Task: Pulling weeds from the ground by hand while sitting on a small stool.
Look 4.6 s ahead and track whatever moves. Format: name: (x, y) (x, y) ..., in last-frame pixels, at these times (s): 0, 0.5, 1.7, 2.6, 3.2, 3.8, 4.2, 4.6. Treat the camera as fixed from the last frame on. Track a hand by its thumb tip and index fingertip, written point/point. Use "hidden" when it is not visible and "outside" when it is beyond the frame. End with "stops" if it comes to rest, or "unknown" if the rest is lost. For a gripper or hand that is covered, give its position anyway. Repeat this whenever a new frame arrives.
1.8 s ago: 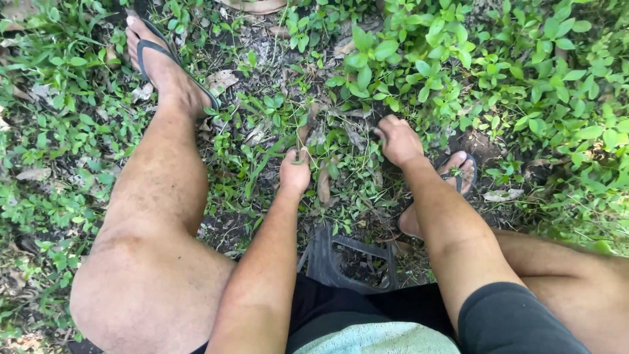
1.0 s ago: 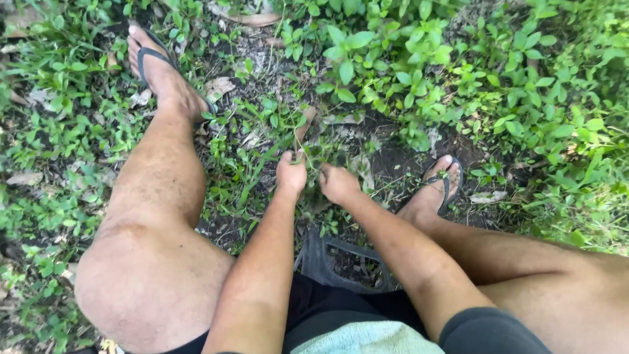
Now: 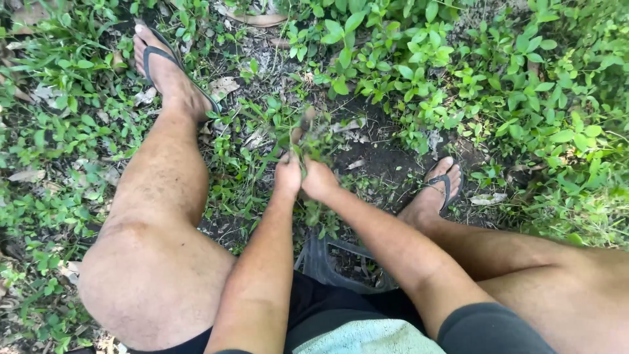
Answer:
bunch of weeds with dry brown leaves: (307, 141) (321, 126) (318, 157) (330, 157) (345, 178) (349, 110) (428, 78) hidden
left hand: (294, 152)/(298, 156) (331, 165)/(330, 158) (294, 132)/(297, 126) (315, 132)/(313, 139) (333, 170)/(334, 169) (340, 116)/(343, 108) (342, 95)/(349, 94) (314, 127)/(312, 127)
right hand: (299, 182)/(300, 167) (326, 141)/(324, 135) (344, 212)/(342, 208) (346, 207)/(345, 201) (347, 174)/(347, 168) (341, 107)/(351, 96) (491, 63)/(498, 53) unknown

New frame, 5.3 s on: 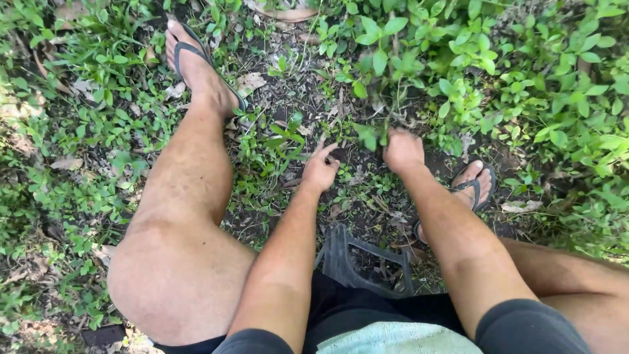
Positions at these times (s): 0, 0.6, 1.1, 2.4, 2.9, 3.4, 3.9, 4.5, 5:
bunch of leafy green weeds: (375, 128) (355, 138) (355, 138) (365, 134) (358, 138) (358, 138) (353, 174) (354, 139) (354, 139)
left hand: (340, 165)/(339, 147) (328, 152)/(331, 153) (335, 155)/(338, 154) (335, 154)/(338, 151) (332, 148)/(336, 145) (330, 146)/(335, 142) (324, 152)/(327, 152) (333, 146)/(337, 144) (329, 140)/(331, 139)
right hand: (383, 151)/(388, 146) (357, 179)/(353, 176) (417, 126)/(439, 102) (398, 145)/(404, 135) (396, 104)/(410, 79) (398, 95)/(399, 95) (353, 225)/(359, 224) (394, 92)/(423, 53) (394, 66)/(400, 42)

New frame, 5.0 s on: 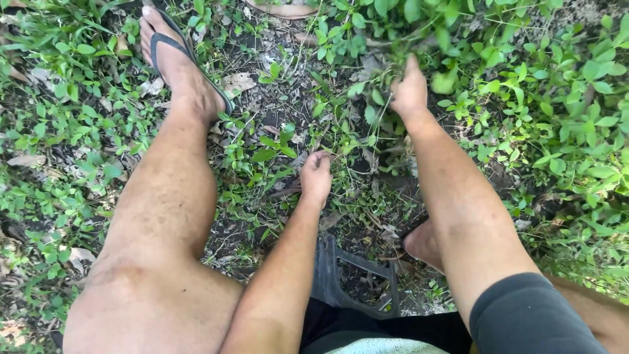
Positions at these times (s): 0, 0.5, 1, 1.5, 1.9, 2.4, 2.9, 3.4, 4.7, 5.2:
bunch of leafy green weeds: (349, 148) (363, 174) (358, 157) (351, 139) (338, 167) (324, 156) (327, 146) (321, 184) (371, 210) outside
left hand: (326, 156)/(329, 154) (327, 160)/(330, 156) (320, 158)/(325, 155) (318, 158)/(322, 154) (319, 161)/(322, 159) (314, 166)/(315, 168) (311, 165)/(312, 169) (308, 180)/(306, 174) (319, 168)/(316, 166) (338, 180)/(336, 176)
right hand: (400, 80)/(407, 54) (379, 207)/(376, 204) (370, 144)/(388, 98) (386, 98)/(367, 85) (353, 180)/(349, 167) (334, 153)/(339, 121) (345, 113)/(344, 111) (330, 207)/(321, 169) (397, 217)/(396, 209) outside

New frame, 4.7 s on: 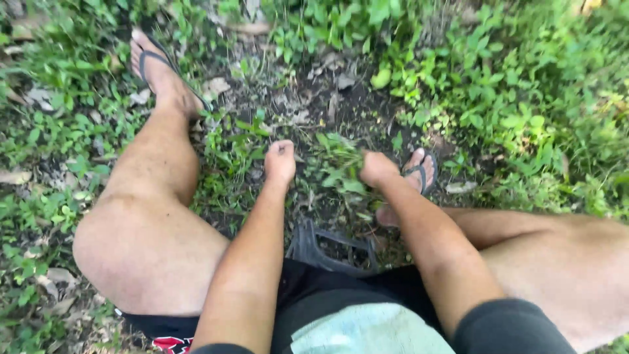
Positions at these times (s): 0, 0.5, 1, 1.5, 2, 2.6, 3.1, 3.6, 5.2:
bunch of leafy green weeds: (340, 165) outside hidden hidden hidden hidden hidden hidden hidden
left hand: (291, 137)/(289, 141) (307, 136)/(305, 137) (300, 139)/(302, 140) (293, 147)/(295, 150) (293, 153)/(297, 154) (297, 153)/(300, 156) (299, 153)/(302, 154) (300, 156)/(305, 158) (313, 153)/(312, 156)
right hand: (362, 166)/(361, 164) (602, 92)/(607, 100) unknown

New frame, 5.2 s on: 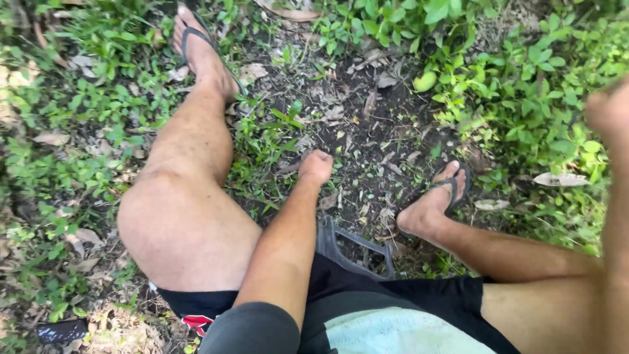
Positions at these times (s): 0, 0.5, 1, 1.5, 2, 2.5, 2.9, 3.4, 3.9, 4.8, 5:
small weed with long leaves: (287, 117) (287, 117) (305, 116) (263, 108) (290, 109) (333, 105) (347, 96) stops
left hand: (334, 162)/(332, 164) (305, 152)/(298, 150) (301, 140)/(296, 138) (282, 133)/(284, 137) (304, 135)/(306, 137) (348, 136)/(343, 135) (330, 134)/(328, 139) (295, 178)/(288, 174) (304, 177)/(296, 181) (319, 65)/(327, 72) (313, 91)/(316, 92)
right hand: (560, 100)/(572, 100) (330, 173)/(331, 172) (345, 161)/(345, 161) (362, 162)/(361, 162) (346, 170)/(345, 164) (351, 183)/(349, 178) (410, 119)/(408, 127) (407, 147)/(405, 143) (415, 135)/(417, 143) (358, 173)/(375, 176) (369, 170)/(368, 175)

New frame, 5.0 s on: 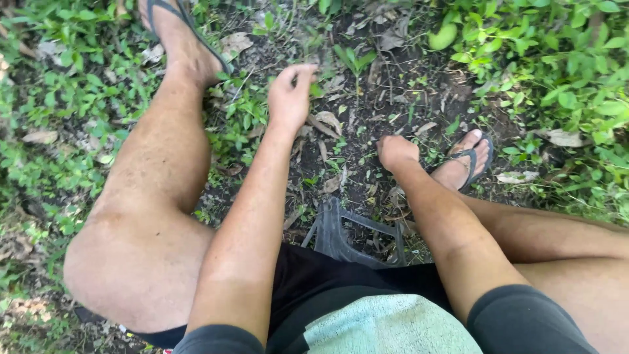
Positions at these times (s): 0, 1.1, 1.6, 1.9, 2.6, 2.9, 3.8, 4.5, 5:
clump of small-leaved weeds: hidden (237, 138) (237, 138) (237, 138) (237, 138) (237, 138) (237, 134) (155, 38) hidden
left hand: (310, 67)/(315, 65) (240, 18)/(236, 32) (109, 149)/(120, 143) (107, 214)/(91, 225) (90, 206)/(87, 215) (192, 185)/(187, 181) (233, 150)/(239, 155) (209, 160)/(209, 154) (212, 136)/(213, 127)
right hand: (383, 146)/(383, 150) (364, 164)/(367, 151) (316, 110)/(335, 88) (265, 171)/(277, 159) (260, 145)/(269, 128) (276, 145)/(282, 104) (261, 127)/(259, 115) (168, 51)/outside (250, 106)/(238, 84)

